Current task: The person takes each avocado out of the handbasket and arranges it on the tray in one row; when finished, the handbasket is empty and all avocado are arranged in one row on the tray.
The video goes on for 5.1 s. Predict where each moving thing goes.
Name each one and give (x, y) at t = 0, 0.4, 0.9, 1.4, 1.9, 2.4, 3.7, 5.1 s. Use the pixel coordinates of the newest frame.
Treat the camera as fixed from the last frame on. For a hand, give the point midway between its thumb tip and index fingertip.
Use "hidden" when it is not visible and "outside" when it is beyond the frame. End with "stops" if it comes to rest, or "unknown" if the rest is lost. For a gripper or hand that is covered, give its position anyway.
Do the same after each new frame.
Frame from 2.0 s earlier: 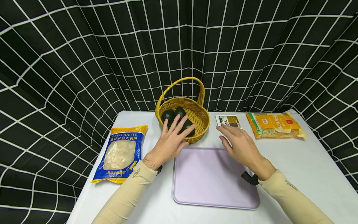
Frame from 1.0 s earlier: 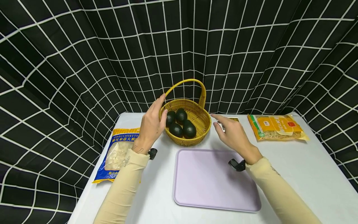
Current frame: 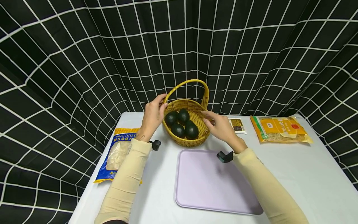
right hand: (206, 116) (201, 116) (196, 118) (193, 123) (191, 124) (190, 125) stops

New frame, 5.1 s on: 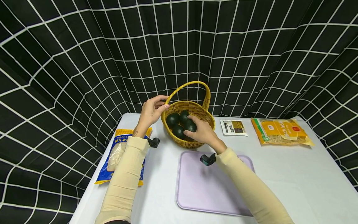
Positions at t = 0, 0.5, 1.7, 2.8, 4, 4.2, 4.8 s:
dark green avocado: (191, 129) (190, 130) (191, 136) (189, 148) (186, 161) (186, 162) (185, 168)
right hand: (190, 124) (190, 126) (189, 131) (187, 144) (185, 157) (185, 158) (185, 161)

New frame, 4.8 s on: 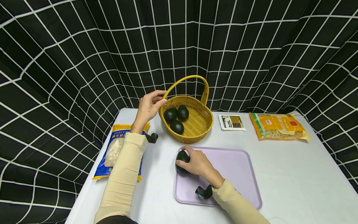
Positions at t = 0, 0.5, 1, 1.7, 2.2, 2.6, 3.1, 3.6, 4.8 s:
right hand: (183, 156) (183, 156) (183, 156) (184, 156) (188, 149) (189, 141) (186, 128) (183, 121) (178, 121)

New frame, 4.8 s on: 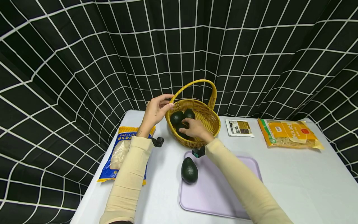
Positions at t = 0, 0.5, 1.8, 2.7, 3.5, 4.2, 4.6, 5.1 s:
dark green avocado: (183, 131) (183, 132) (184, 132) (185, 132) (187, 131) (190, 131) (193, 133) (197, 138)
right hand: (184, 125) (183, 126) (182, 127) (185, 127) (187, 125) (191, 125) (194, 127) (198, 132)

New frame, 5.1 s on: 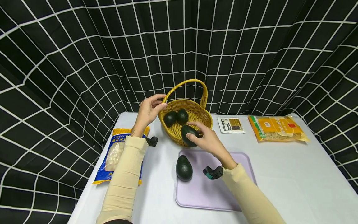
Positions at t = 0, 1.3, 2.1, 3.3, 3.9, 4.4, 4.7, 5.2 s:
dark green avocado: (190, 136) (199, 158) (200, 167) stops
right hand: (191, 129) (199, 152) (200, 159) (202, 160) (204, 157) (208, 138) (206, 126) (202, 118)

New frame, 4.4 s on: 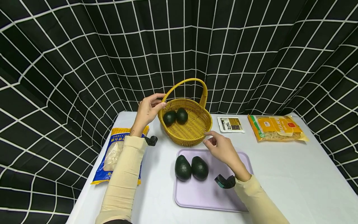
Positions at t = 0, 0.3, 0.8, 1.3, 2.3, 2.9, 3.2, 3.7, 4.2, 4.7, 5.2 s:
right hand: (207, 138) (205, 126) (201, 117) (199, 114) (188, 108) (184, 110) (183, 111) stops

